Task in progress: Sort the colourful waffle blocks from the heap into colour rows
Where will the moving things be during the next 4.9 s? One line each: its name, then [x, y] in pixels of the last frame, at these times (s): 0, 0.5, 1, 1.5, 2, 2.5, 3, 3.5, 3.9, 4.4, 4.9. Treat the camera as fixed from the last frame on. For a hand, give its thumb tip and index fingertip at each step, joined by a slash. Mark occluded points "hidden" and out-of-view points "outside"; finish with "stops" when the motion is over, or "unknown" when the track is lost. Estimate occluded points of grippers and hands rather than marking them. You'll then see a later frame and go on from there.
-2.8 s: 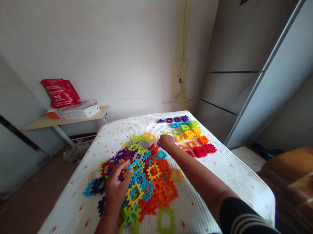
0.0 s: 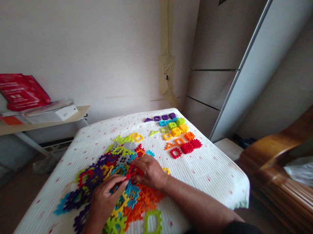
red triangle waffle block: [131, 171] [132, 172] [131, 173] [131, 172] [130, 173] [131, 174] [137, 165] [165, 158] [164, 160] [163, 161] [162, 162]
right hand: [133, 179]/[130, 165] [133, 179]/[131, 165] [133, 177]/[131, 166] [133, 176]/[131, 166] [134, 175]/[130, 166] [133, 177]/[130, 166] [141, 168]/[137, 159] [167, 159]/[164, 155] [166, 161]/[165, 158] [166, 159]/[165, 161] [162, 155]/[160, 155]

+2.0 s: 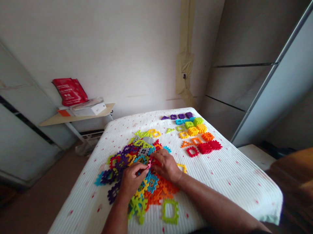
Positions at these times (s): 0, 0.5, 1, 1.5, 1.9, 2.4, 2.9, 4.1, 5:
red triangle waffle block: [151, 162] [151, 164] [157, 157] [181, 155] stops
left hand: [146, 170]/[147, 171] [147, 170]/[147, 170] [147, 170]/[147, 170] [147, 170]/[147, 170] [147, 170]/[147, 170] [147, 170]/[147, 170] [147, 170]/[147, 170] [146, 169]/[147, 170] [142, 163]/[144, 162]
right hand: [154, 165]/[151, 156] [153, 166]/[151, 157] [160, 160]/[157, 152] [183, 156]/[180, 152] [183, 158]/[181, 155] [183, 156]/[182, 157] [179, 151]/[177, 151] [173, 145]/[170, 142] [171, 153]/[170, 149]

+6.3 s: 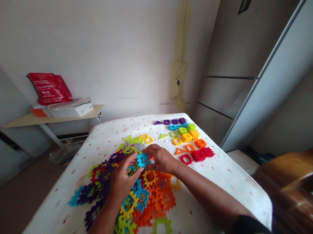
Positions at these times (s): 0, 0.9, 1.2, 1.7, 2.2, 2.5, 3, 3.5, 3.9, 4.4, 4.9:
blue square window waffle block: [143, 160] [181, 121] [179, 124] stops
solid blue square waffle block: hidden hidden hidden hidden hidden hidden [143, 158] [141, 155] [139, 159] [137, 159] [146, 149]
left hand: [140, 167]/[136, 155] [134, 165]/[130, 156] [133, 165]/[129, 156] [133, 165]/[129, 157] [131, 165]/[131, 157] [132, 166]/[134, 158] [133, 166]/[135, 158] [132, 166]/[134, 158] [135, 166]/[133, 155] [135, 166]/[132, 157] [136, 165]/[128, 153]
right hand: [146, 170]/[142, 154] [184, 126]/[181, 121] [184, 128]/[179, 123] [183, 128]/[179, 125] [171, 125]/[169, 123] [151, 160]/[145, 152] [146, 162]/[142, 154] [144, 153]/[148, 156] [142, 154]/[146, 159] [142, 166]/[135, 154] [149, 156]/[144, 145]

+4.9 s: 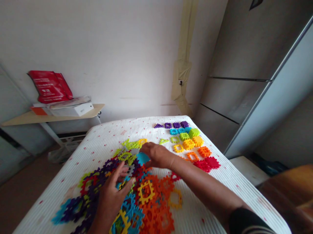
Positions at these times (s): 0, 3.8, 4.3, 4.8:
solid blue square waffle block: [143, 158] hidden hidden [189, 130]
left hand: [131, 177]/[123, 162] [127, 178]/[126, 170] stops

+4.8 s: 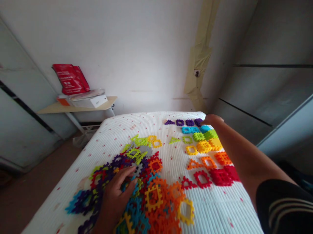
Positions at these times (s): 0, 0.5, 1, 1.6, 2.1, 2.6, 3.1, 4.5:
heap of colourful waffle blocks: [134, 194] [134, 194] [134, 194] [128, 197] [124, 203] [118, 206] [115, 225] [115, 225]
yellow square frame waffle block: [186, 211] [186, 211] [186, 211] [175, 213] [173, 214] [171, 214] [168, 215] [168, 215]
left hand: [134, 179]/[134, 169] [127, 179]/[130, 170] [115, 180]/[119, 170] outside outside outside [70, 187]/[67, 187] [74, 192]/[75, 183]

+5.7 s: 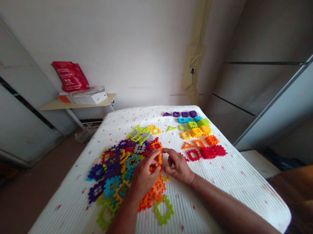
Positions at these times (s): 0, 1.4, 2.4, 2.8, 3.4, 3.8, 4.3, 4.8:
orange square waffle block: [158, 160] [159, 160] [218, 136] [214, 138] [215, 139] [215, 139] [215, 139] hidden
orange square waffle block with hole: [156, 146] [156, 146] [156, 146] [156, 146] [156, 146] [158, 146] [156, 145] [197, 136]
left hand: [156, 167]/[159, 152] [153, 160]/[150, 149] [153, 161]/[150, 152] [153, 161]/[150, 152] [149, 158]/[149, 151] stops
right hand: [165, 166]/[163, 151] [160, 169]/[159, 152] [219, 141]/[214, 133] [218, 142]/[212, 134] [197, 144]/[191, 141] [158, 151]/[156, 145] [160, 151]/[153, 142] [201, 143]/[193, 135]

